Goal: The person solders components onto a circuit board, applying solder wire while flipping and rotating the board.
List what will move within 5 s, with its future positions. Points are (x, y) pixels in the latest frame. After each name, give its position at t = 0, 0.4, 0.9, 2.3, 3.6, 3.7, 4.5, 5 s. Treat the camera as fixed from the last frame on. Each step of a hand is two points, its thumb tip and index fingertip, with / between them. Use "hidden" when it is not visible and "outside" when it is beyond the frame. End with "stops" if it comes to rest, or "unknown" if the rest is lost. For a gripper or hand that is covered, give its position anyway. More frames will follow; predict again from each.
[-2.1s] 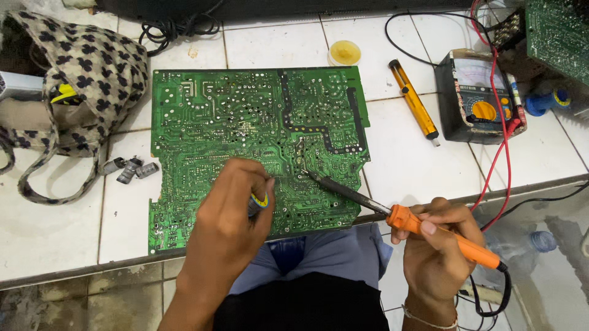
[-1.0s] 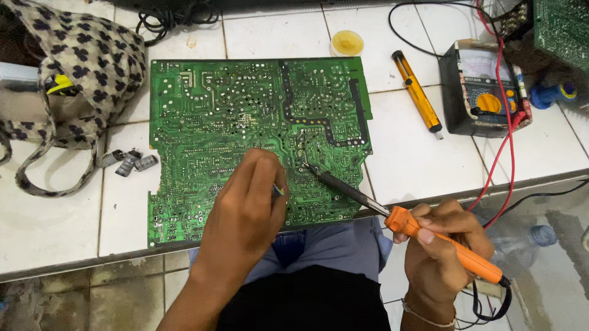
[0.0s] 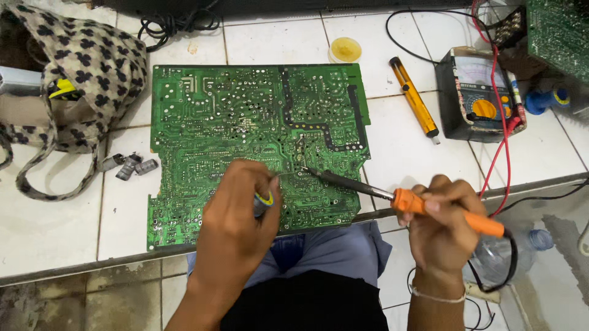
orange-handled soldering iron: (409, 201) (407, 174) (412, 190) (408, 205) (407, 210) (411, 210) (399, 200) (395, 203)
blue and yellow solder wire spool: (262, 200) (269, 202) (283, 192) (277, 203) (256, 203) (241, 208) (320, 240) (292, 230)
left hand: (274, 183)/(264, 201) (277, 188)/(270, 199) (272, 193)/(279, 189) (273, 190)/(278, 200) (278, 187)/(258, 203) (273, 197)/(244, 209) (342, 263)/(318, 245) (321, 243)/(297, 234)
right hand: (428, 209)/(434, 214) (425, 176)/(437, 181) (431, 196)/(441, 199) (427, 210)/(438, 220) (426, 219)/(434, 225) (431, 219)/(439, 223) (362, 244)/(367, 246) (404, 251)/(399, 242)

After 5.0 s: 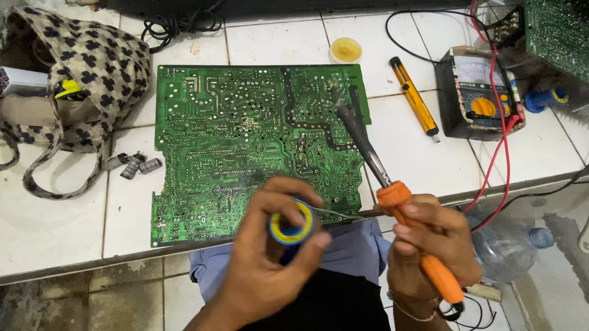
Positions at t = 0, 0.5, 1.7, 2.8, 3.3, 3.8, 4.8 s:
orange-handled soldering iron: (395, 198) (415, 216) (402, 216) (400, 213) (403, 211) (404, 212) (435, 210)
blue and yellow solder wire spool: (293, 222) (256, 195) (272, 189) (245, 192) (99, 210) (131, 201) (132, 199)
left hand: (322, 236)/(298, 226) (275, 177)/(265, 190) (285, 171)/(275, 186) (269, 176)/(250, 198) (126, 217)/(96, 213) (151, 211)/(123, 192) (301, 233)/(280, 257)
right hand: (403, 244)/(399, 236) (429, 229)/(434, 225) (417, 231)/(421, 224) (416, 229)/(421, 225) (422, 226)/(422, 221) (422, 227)/(421, 220) (452, 229)/(457, 228)

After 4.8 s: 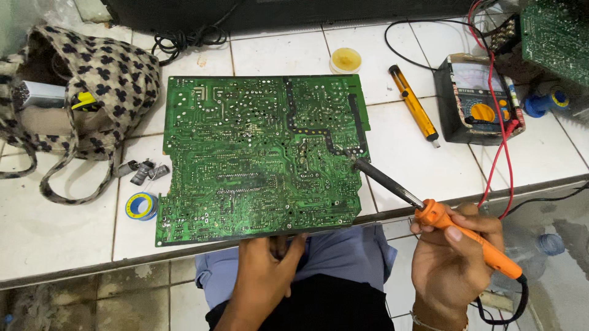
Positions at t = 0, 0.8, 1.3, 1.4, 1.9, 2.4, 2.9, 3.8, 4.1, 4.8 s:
orange-handled soldering iron: (433, 214) (438, 216) (420, 221) (417, 222) (408, 221) (407, 213) (406, 216) (403, 227) (400, 236) (400, 233)
left hand: (303, 238)/(282, 262) (303, 248)/(303, 238) (308, 246)/(314, 239) (306, 246)/(317, 236) (305, 242)/(313, 232) (304, 243)/(310, 237) (307, 239)/(321, 228) (309, 237)/(306, 224) (310, 236)/(309, 218) (310, 239)/(305, 230)
right hand: (451, 233)/(456, 232) (457, 238)/(463, 237) (436, 238)/(444, 238) (434, 240)/(440, 238) (425, 236)/(430, 233) (426, 225)/(427, 224) (425, 228)/(427, 226) (421, 244)/(429, 244) (415, 255)/(424, 252) (417, 252)/(423, 247)

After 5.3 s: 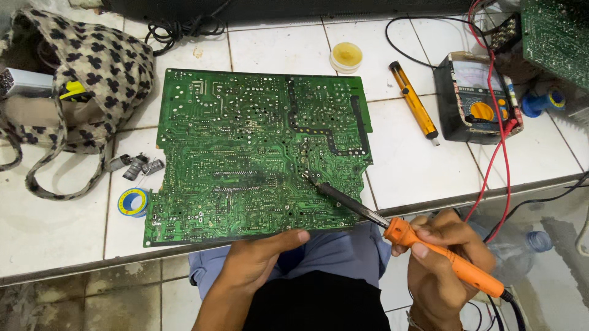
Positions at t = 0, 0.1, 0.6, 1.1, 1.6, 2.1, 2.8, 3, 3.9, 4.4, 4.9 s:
orange-handled soldering iron: (401, 233) (400, 232) (401, 232) (399, 232) (399, 232) (398, 230) (398, 229) (400, 228) (400, 216) (401, 207) (408, 201)
left hand: (306, 240)/(298, 213) (306, 240)/(298, 210) (304, 235)/(293, 204) (301, 237)/(285, 231) (301, 234)/(295, 220) (300, 235)/(289, 219) (298, 233)/(293, 210) (298, 233)/(292, 208) (299, 231)/(293, 204) (299, 233)/(295, 208) (300, 231)/(294, 200)
right hand: (418, 250)/(424, 244) (418, 250)/(425, 244) (417, 253)/(425, 244) (414, 252)/(422, 245) (415, 251)/(423, 246) (414, 249)/(422, 244) (415, 248)/(422, 243) (416, 246)/(425, 241) (419, 230)/(423, 228) (420, 217)/(423, 218) (428, 213)/(431, 214)

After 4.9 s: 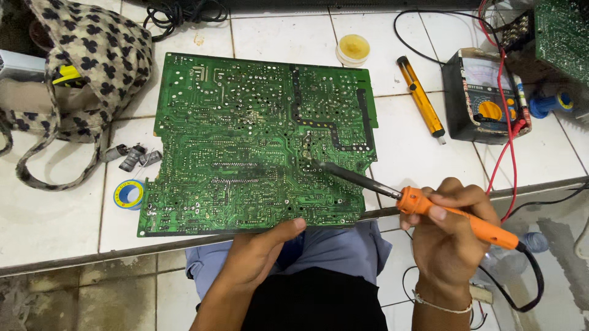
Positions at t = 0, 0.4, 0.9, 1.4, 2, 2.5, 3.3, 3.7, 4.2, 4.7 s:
large green circuit board: (261, 144) (263, 146) (262, 147) (262, 146) (262, 146) (262, 145) (261, 146) (259, 150) (207, 151) (248, 125)
orange-handled soldering iron: (415, 201) (422, 214) (422, 220) (413, 220) (415, 211) (413, 219) (412, 222) (468, 221) (585, 187) (534, 208)
left hand: (301, 228)/(295, 196) (304, 228)/(296, 197) (304, 230)/(293, 194) (304, 232)/(299, 199) (304, 231)/(291, 192) (305, 226)/(288, 192) (305, 225)/(297, 201) (309, 229)/(293, 239) (263, 230)/(235, 245) (276, 210)/(245, 234)
right hand: (435, 214)/(438, 215) (442, 229)/(449, 229) (442, 237)/(448, 236) (431, 236)/(439, 233) (434, 225)/(440, 225) (431, 236)/(439, 232) (430, 240)/(438, 234) (489, 242)/(499, 241) outside (554, 233)/(565, 232)

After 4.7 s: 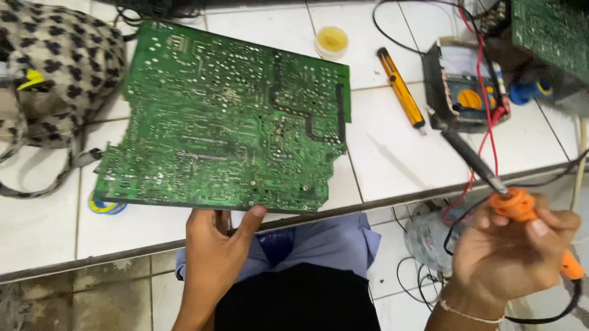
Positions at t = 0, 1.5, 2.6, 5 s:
large green circuit board: (230, 124) (284, 12) (276, 9) hidden
orange-handled soldering iron: (514, 204) (531, 211) (524, 209) (501, 204)
left hand: (260, 209)/(229, 233) (296, 12)/outside (295, 19)/(263, 17) unknown
right hand: (532, 229)/(543, 228) (540, 240)/(552, 244) (534, 234)/(549, 236) (513, 226)/(522, 227)

